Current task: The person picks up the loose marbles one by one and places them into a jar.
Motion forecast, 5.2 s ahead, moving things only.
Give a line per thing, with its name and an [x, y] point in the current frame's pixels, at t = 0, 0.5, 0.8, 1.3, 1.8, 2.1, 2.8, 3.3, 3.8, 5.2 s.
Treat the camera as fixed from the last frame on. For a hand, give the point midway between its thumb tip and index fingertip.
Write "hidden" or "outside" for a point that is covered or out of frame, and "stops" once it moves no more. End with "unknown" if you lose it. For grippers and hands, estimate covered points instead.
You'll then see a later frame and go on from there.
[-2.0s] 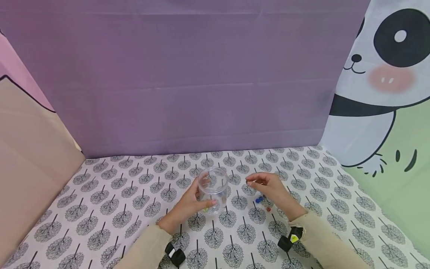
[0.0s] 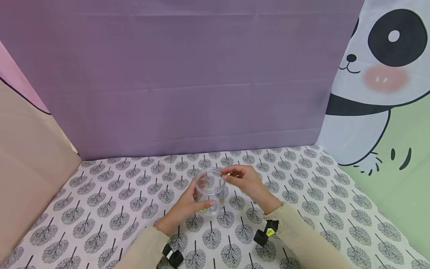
right hand: [216, 174] [213, 175] [212, 175] [212, 176] [213, 176] [214, 176] [229, 181] [241, 186] [251, 197] [257, 209]

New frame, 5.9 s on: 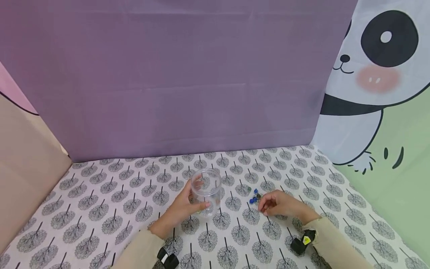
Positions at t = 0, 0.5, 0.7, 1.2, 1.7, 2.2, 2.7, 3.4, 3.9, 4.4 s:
red marble: [262, 210] [261, 209] [260, 207] [258, 205] [255, 197] [251, 192] [243, 187] [233, 180] [224, 178] [219, 180]
right hand: [255, 211] [253, 210] [252, 208] [251, 202] [247, 196] [243, 191] [235, 186] [225, 180] [217, 178] [211, 180]

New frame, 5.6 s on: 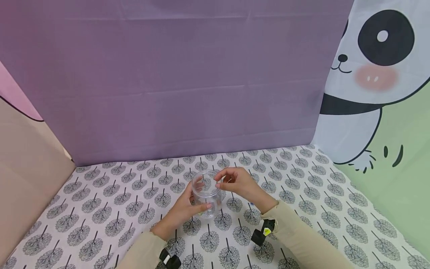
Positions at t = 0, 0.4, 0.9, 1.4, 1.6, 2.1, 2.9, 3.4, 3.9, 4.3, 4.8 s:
right hand: [210, 182] [211, 182] [225, 182] [237, 185] [242, 189] [248, 193] [251, 194] stops

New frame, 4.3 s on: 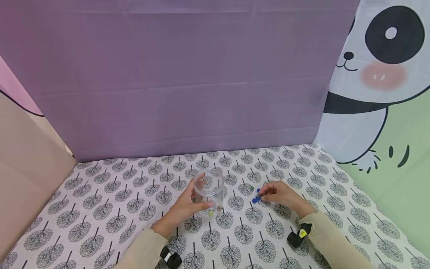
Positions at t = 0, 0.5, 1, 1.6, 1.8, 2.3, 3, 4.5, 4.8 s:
dark green marble: [261, 195] [260, 194] [260, 190] [257, 186] [254, 184] [248, 181] [242, 178] [225, 175] [222, 175]
right hand: [253, 194] [253, 193] [252, 189] [248, 184] [245, 182] [240, 181] [234, 178] [218, 175] [215, 175]

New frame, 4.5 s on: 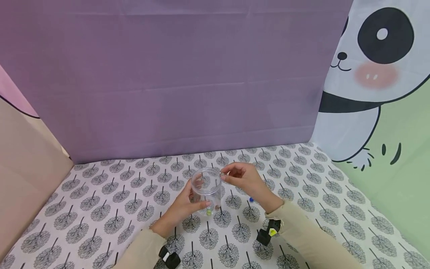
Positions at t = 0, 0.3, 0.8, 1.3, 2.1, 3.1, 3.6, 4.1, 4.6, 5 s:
right hand: [215, 175] [212, 175] [211, 176] [209, 177] [208, 178] [222, 178] [231, 182] [239, 186] [242, 188] [246, 188]

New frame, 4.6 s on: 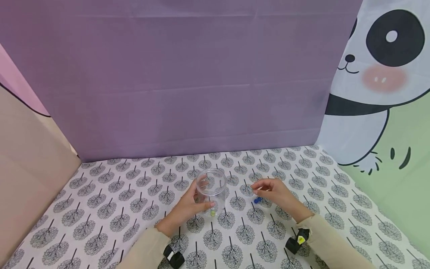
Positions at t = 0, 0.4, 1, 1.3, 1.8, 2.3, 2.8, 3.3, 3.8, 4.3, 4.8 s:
blue marble: hidden hidden [260, 191] [260, 191] [260, 191] [260, 191] [260, 191] [259, 190] [257, 186] [252, 184] [248, 182]

